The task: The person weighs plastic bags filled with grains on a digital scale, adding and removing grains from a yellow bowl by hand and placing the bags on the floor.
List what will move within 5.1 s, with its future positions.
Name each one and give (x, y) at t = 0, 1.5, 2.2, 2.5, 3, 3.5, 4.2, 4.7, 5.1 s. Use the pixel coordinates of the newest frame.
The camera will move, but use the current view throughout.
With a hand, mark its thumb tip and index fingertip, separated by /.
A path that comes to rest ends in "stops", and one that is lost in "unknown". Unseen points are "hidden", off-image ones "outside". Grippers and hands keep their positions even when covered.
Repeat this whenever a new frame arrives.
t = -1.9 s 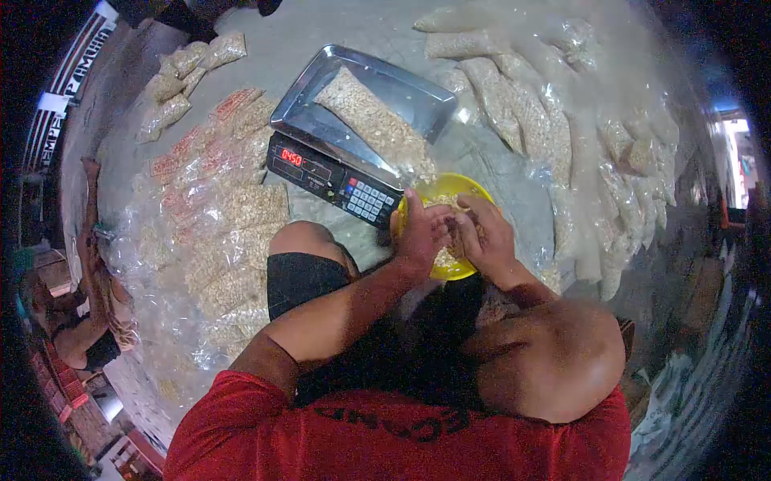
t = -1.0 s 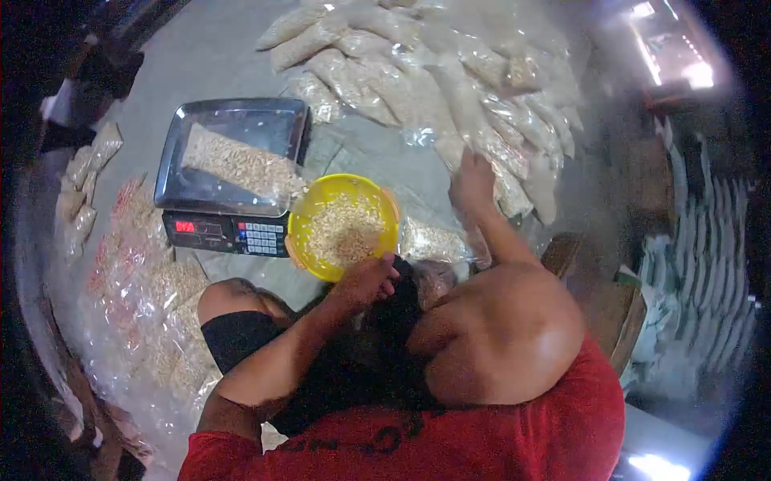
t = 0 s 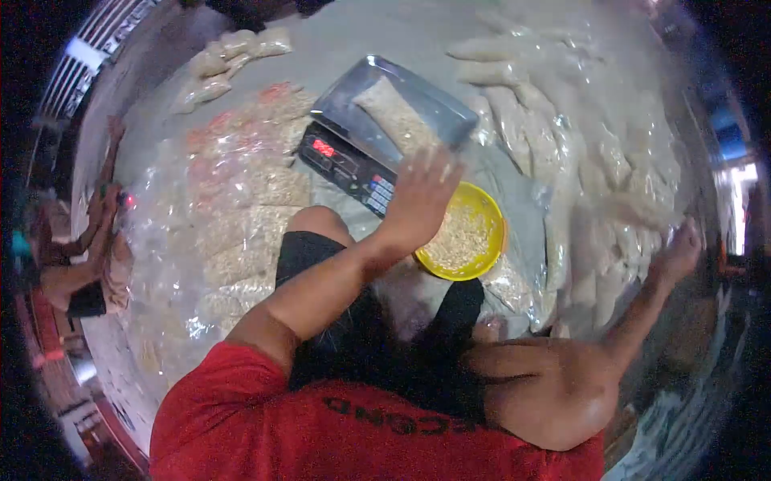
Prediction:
long plastic bag of grains: (399, 119) (248, 305) hidden hidden hidden hidden hidden hidden hidden
long plastic bag of grains: (635, 212) (407, 126) (407, 126) (407, 126) (409, 124) (411, 124) (415, 127) (415, 131) (426, 138)
left hand: (440, 196)/(452, 163) (175, 287)/(178, 282) (355, 267)/(321, 232) (471, 231)/(466, 201) (458, 197)/(461, 189) (457, 185)/(461, 176) (461, 182)/(463, 173) (451, 174)/(447, 162) (479, 218)/(485, 204)
right hand: (679, 226)/(683, 222) (506, 217)/(497, 216) (464, 248)/(465, 232) (456, 245)/(459, 229) (444, 240)/(437, 232) (476, 181)/(464, 174) (466, 175)/(465, 179) (458, 223)/(456, 215) (480, 249)/(479, 237)

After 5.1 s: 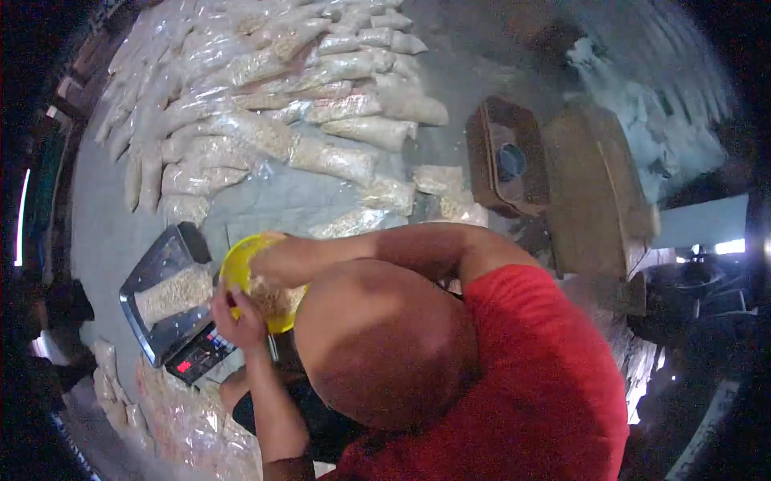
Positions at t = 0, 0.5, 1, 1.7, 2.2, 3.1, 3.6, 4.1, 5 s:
long plastic bag of grains: (176, 293) (163, 305) (163, 305) (201, 452) (376, 464) hidden hidden hidden hidden
small plastic bag of grains: hidden hidden (315, 195) (147, 277) (176, 296) (158, 288) stops
medium plastic bag of grains: (186, 209) (186, 209) (186, 209) (186, 209) (186, 209) (186, 209) (186, 209) (264, 173) (263, 189)
left hand: (233, 287)/(221, 278) (303, 323)/(298, 315) (225, 313)/(216, 299) outside outside (176, 373)/(185, 367) (169, 376)/(185, 372) stops
right hand: (273, 282)/(264, 276) (336, 185)/(339, 173) (323, 141)/(321, 131) (147, 233)/(151, 239) (204, 255)/(208, 262) (211, 258)/(207, 263) (200, 210)/(206, 200) (273, 129)/(275, 123) (265, 127)/(269, 120)

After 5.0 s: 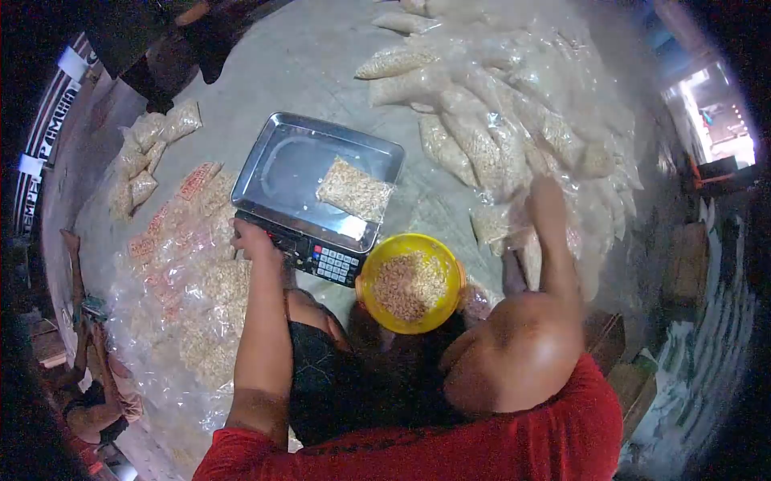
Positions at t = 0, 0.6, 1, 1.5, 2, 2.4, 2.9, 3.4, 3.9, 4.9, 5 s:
digital scale with steel tray: (314, 196) (316, 196) (318, 193) (318, 194) (328, 181) (331, 176) stops
small plastic bag of grains: (355, 190) (355, 190) (355, 190) (355, 190) (355, 190) (355, 190) (355, 190) (385, 174) (380, 170) (366, 166) (368, 167)
small plastic bag of grains: hidden (432, 130) (507, 197) (489, 201) stops
left hand: (229, 220)/(239, 233) (232, 218)/(240, 235) (228, 221)/(239, 238) (216, 230)/(252, 212) (229, 213)/(265, 198) (234, 205)/(272, 192) (363, 208)/(338, 187) (424, 213)/(418, 210) (413, 199)/(410, 192) (386, 185)/(383, 177) (389, 187)/(386, 177)
right hand: (530, 187)/(535, 187) (441, 139)/(445, 143) (539, 173)/(542, 178) (412, 172)/(397, 187) (415, 170)/(398, 187) (440, 192)/(428, 197) (403, 303)/(403, 295) (417, 276)/(409, 281) (428, 190)/(418, 190) (423, 188)/(411, 199) (421, 231)/(414, 230)

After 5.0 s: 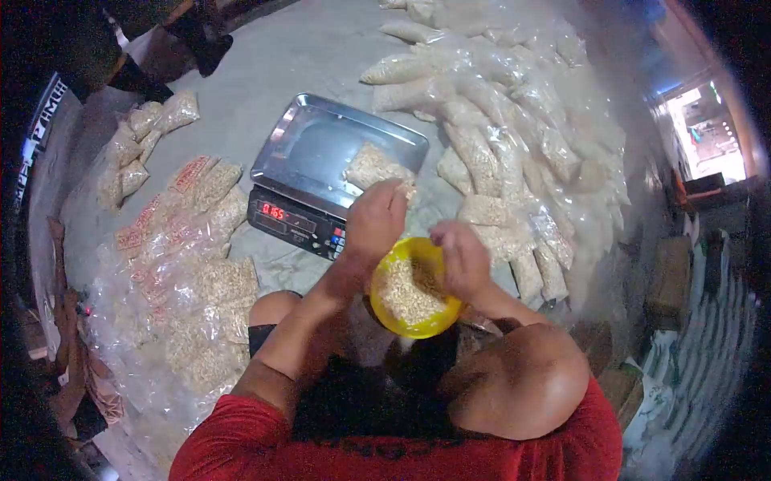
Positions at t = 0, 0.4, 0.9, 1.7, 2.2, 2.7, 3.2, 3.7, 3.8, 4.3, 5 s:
yellow plastic bowl: (417, 287) (417, 287) (417, 287) (428, 281) (426, 281) (428, 286) (428, 286) (428, 286) (428, 286) (440, 283) (453, 252)
digital scale with steel tray: (334, 173) (334, 173) (334, 173) (334, 173) (334, 173) (331, 181) (354, 164) (362, 162) stops
small plastic bag of grains: (377, 170) (382, 178) (382, 178) (360, 174) (210, 244) (239, 203) stops
small plastic bag of grains: (484, 210) (484, 210) (484, 210) (484, 210) (484, 210) (484, 210) (484, 210) (484, 210) (484, 210) (484, 210) (408, 152)
left hand: (401, 190)/(397, 180) (440, 245)/(428, 242) (389, 276)/(388, 259) (340, 179)/(345, 155) (176, 249)/(175, 248) (236, 175)/(253, 184) (233, 161)/(279, 160) (259, 157)/(279, 158) (269, 173)/(291, 172) (428, 307)/(431, 292) (453, 297)/(451, 290)
right hand: (432, 235)/(424, 234) (425, 290)/(419, 273) (433, 304)/(428, 287) (472, 276)/(476, 264) (465, 269)/(472, 258) (416, 189)/(403, 189) (462, 151)/(418, 154) (468, 190)/(460, 193) (479, 233)/(488, 224) (517, 200)/(523, 208) (460, 178)/(443, 176)

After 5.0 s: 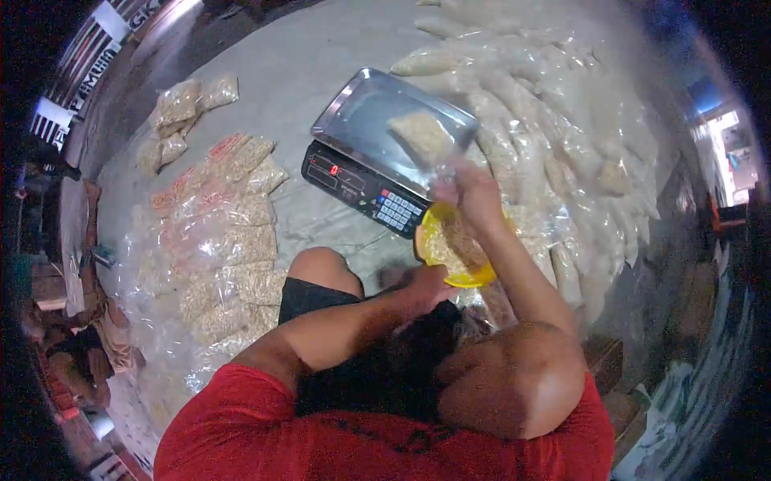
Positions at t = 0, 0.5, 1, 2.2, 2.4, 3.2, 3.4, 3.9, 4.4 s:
medium plastic bag of grains: hidden hidden hidden (521, 232) (525, 228) (454, 138) (421, 145) (421, 152) (421, 152)
small plastic bag of grains: (423, 137) (419, 157) (419, 157) (281, 203) (262, 213) (273, 214) (264, 211) stops
left hand: (457, 284)/(457, 278) (463, 281)/(465, 294) (474, 290)/(458, 282) (227, 166)/(230, 162) (225, 208)/(224, 207) (292, 210)/(285, 195) (383, 212)/(389, 217) (465, 327)/(464, 321) (450, 321)/(447, 319)
right hand: (466, 162)/(450, 160) (465, 244)/(470, 228) (464, 250)/(467, 243) (536, 209)/(543, 212) (537, 206)/(545, 208) (507, 134)/(501, 134) (457, 160)/(449, 156) (469, 237)/(473, 224) (446, 224)/(450, 203)

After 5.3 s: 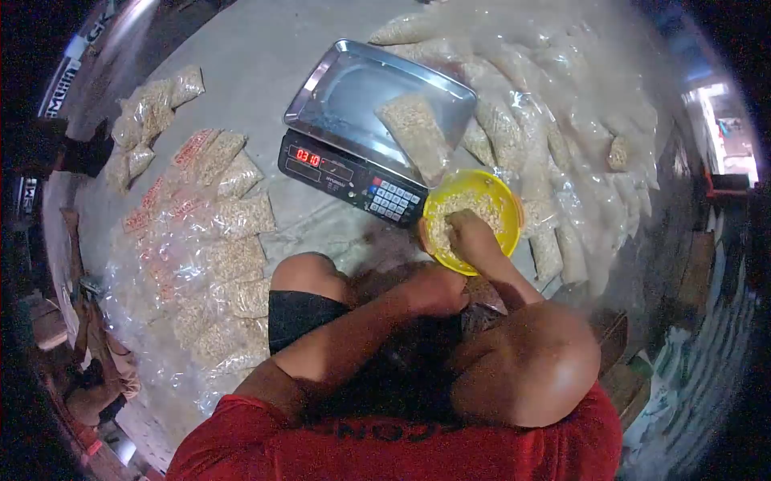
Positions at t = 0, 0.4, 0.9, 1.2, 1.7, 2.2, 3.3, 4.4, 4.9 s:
medium plastic bag of grains: (416, 135) (416, 135) (419, 134) (420, 137) (418, 138) (418, 138) (408, 122) (194, 164) (206, 158)
left hand: (471, 292)/(464, 285) (446, 209)/(426, 213) (435, 196)/(433, 202) (440, 199)/(435, 205) (447, 223)/(439, 228) (461, 230)/(453, 231) (427, 172)/(427, 163) (170, 200)/(164, 198) (183, 170)/(181, 165)
right hand: (452, 234)/(450, 217) (480, 209)/(468, 208) (471, 166)/(461, 155) (484, 180)/(472, 173) (467, 225)/(473, 214) (467, 223)/(470, 216) (475, 230)/(477, 217) (465, 238)/(468, 219) (572, 209)/(578, 214)

